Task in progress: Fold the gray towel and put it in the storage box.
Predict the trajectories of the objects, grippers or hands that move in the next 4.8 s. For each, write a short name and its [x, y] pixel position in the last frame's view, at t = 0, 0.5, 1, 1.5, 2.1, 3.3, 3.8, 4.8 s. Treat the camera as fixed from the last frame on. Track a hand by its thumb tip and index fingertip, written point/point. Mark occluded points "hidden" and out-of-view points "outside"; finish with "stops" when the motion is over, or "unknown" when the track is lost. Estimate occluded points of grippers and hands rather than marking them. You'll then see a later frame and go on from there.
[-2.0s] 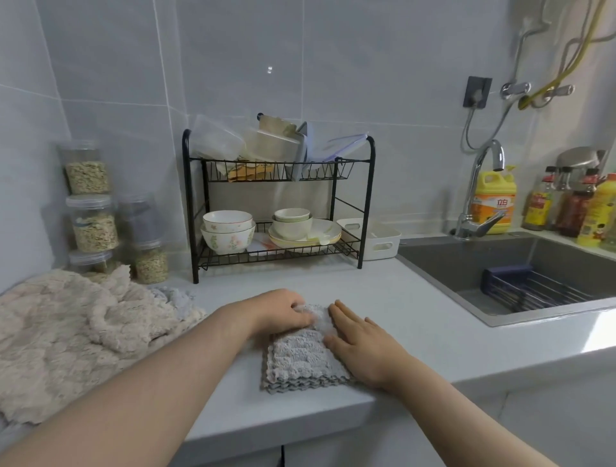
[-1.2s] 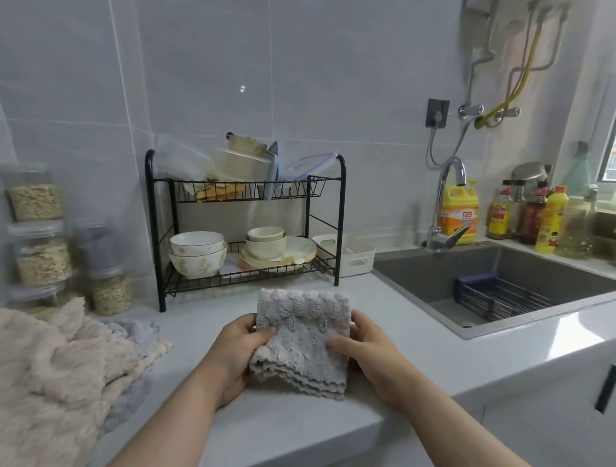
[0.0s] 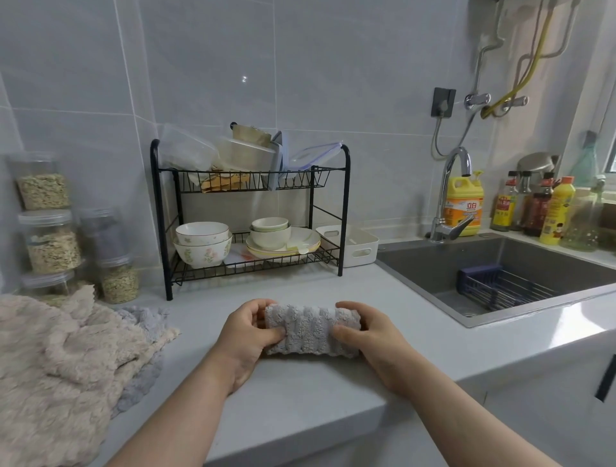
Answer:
gray towel: [312, 330] [312, 326] [312, 324] [308, 320] [318, 300] outside outside outside
left hand: [286, 336]/[282, 306] [289, 334]/[279, 308] [289, 332]/[282, 300] [287, 338]/[274, 301] [300, 314]/[298, 292] outside outside outside
right hand: [328, 331]/[334, 304] [337, 331]/[337, 307] [335, 315]/[337, 298] [331, 333]/[336, 300] [345, 312]/[344, 294] outside outside outside

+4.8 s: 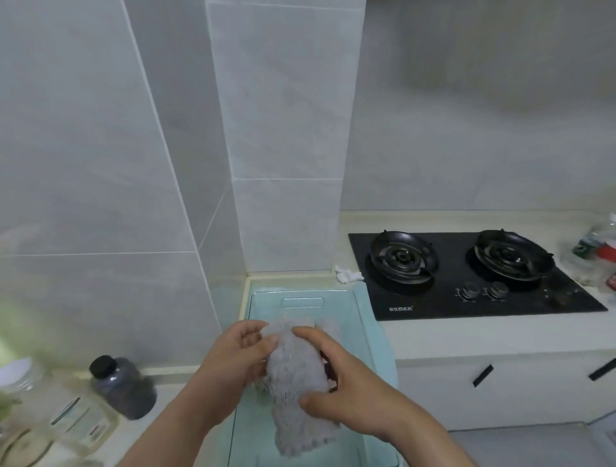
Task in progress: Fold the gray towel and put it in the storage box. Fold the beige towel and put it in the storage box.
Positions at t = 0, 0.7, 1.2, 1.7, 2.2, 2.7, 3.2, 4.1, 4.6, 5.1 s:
gray towel: [297, 387] [272, 429] [263, 430] [267, 429] [267, 429] outside hidden hidden hidden hidden
left hand: [276, 339]/[276, 332] [245, 370]/[247, 356] [230, 387]/[244, 381] [215, 388]/[228, 393] [139, 381]/[159, 379] outside unknown
right hand: [302, 396]/[292, 333] [263, 439]/[263, 397] [269, 413]/[258, 416] [266, 407]/[259, 408] [273, 405]/[280, 403] [185, 429]/[166, 426] unknown

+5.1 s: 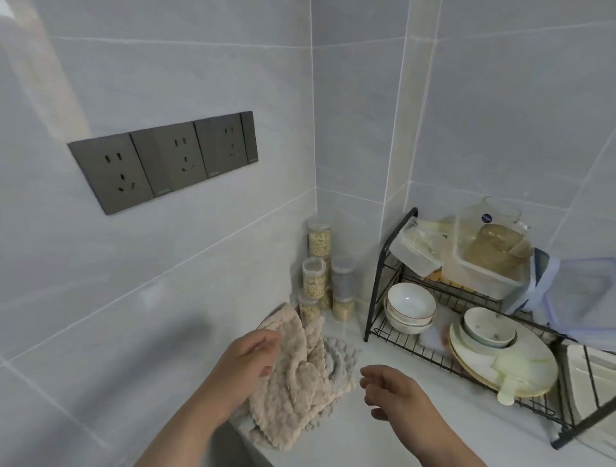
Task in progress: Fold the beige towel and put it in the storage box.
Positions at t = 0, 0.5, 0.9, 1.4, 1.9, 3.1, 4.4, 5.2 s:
beige towel: [291, 385] [285, 378] [280, 388] [273, 410] [259, 422] [246, 439] [412, 465] outside
left hand: [277, 341]/[289, 341] [303, 325]/[317, 321] [288, 331]/[286, 340] [281, 349]/[290, 344] [250, 372]/[253, 372] [266, 414]/[261, 408] [362, 373]/[362, 380] outside
right hand: [367, 393]/[358, 378] [321, 353]/[311, 348] [308, 381]/[311, 381] [306, 409]/[294, 411] [305, 405]/[305, 410] [285, 402]/[288, 411] outside outside

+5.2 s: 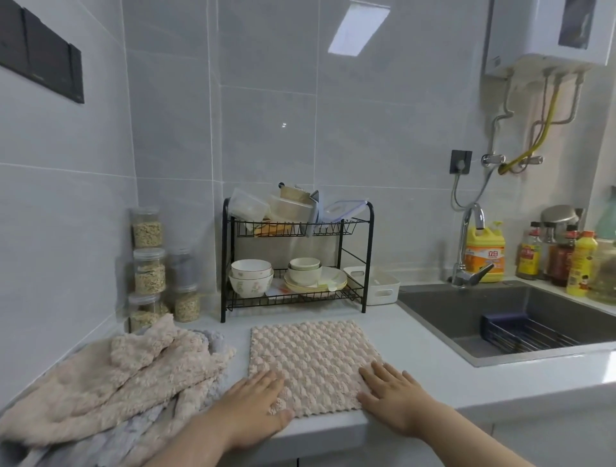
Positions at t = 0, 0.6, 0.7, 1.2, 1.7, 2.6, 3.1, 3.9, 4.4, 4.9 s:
beige towel: [313, 366] [314, 358] [314, 358] [315, 374] [320, 358] [321, 376] [321, 375] [327, 373] [331, 370] [348, 370]
left hand: [298, 404]/[287, 365] [298, 369]/[285, 359] [285, 341]/[278, 330] [259, 323]/[261, 325] [249, 325]/[251, 323] [237, 401]/[243, 403] [276, 372]/[285, 359] [309, 384]/[291, 346] [309, 382]/[292, 345] [343, 383]/[325, 343]
right hand: [356, 387]/[361, 368] [354, 367]/[361, 374] [356, 335]/[358, 342] [350, 315]/[350, 320] [375, 310]/[372, 311] [408, 389]/[396, 388] [373, 356]/[364, 355] [375, 348]/[380, 357] [371, 353]/[375, 330] [383, 348]/[382, 327]

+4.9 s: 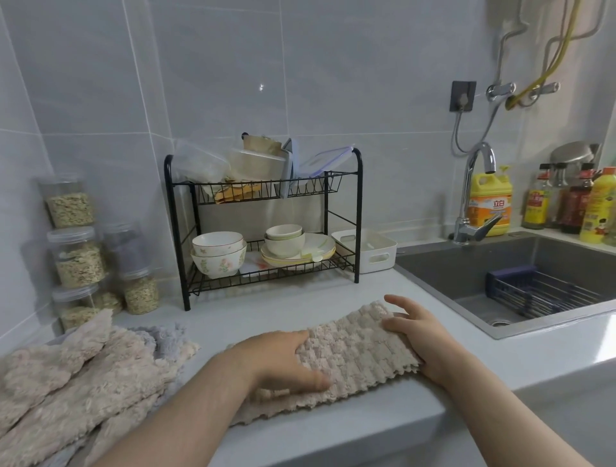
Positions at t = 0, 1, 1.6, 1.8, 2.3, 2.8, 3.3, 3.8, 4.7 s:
beige towel: [339, 361] [308, 357] [290, 369] [294, 369] [294, 368] [306, 346] [307, 331] [306, 337] [304, 340]
left hand: [333, 382]/[310, 328] [204, 327]/[217, 324] [228, 328]/[235, 309] [287, 361]/[286, 320] [288, 348]/[276, 310] [292, 332]/[293, 319] [286, 334]/[287, 320] [268, 342]/[273, 329] [291, 347]/[283, 322]
right hand: [382, 328]/[380, 302] [301, 310]/[297, 284] [284, 315]/[271, 322] [308, 328]/[302, 314] [307, 346]/[312, 313] [339, 301]/[329, 310] [336, 332]/[334, 304] [338, 340]/[324, 326] [340, 346]/[328, 314]

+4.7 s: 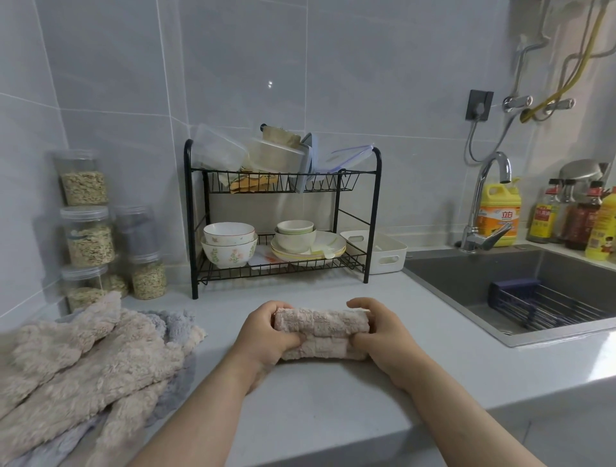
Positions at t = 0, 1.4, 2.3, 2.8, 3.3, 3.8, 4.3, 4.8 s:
beige towel: [322, 334] [323, 324] outside outside hidden outside outside outside
left hand: [305, 341]/[298, 316] [295, 321]/[289, 313] [551, 156]/[549, 155] outside outside outside outside outside
right hand: [355, 343]/[344, 310] [350, 323]/[346, 306] outside unknown

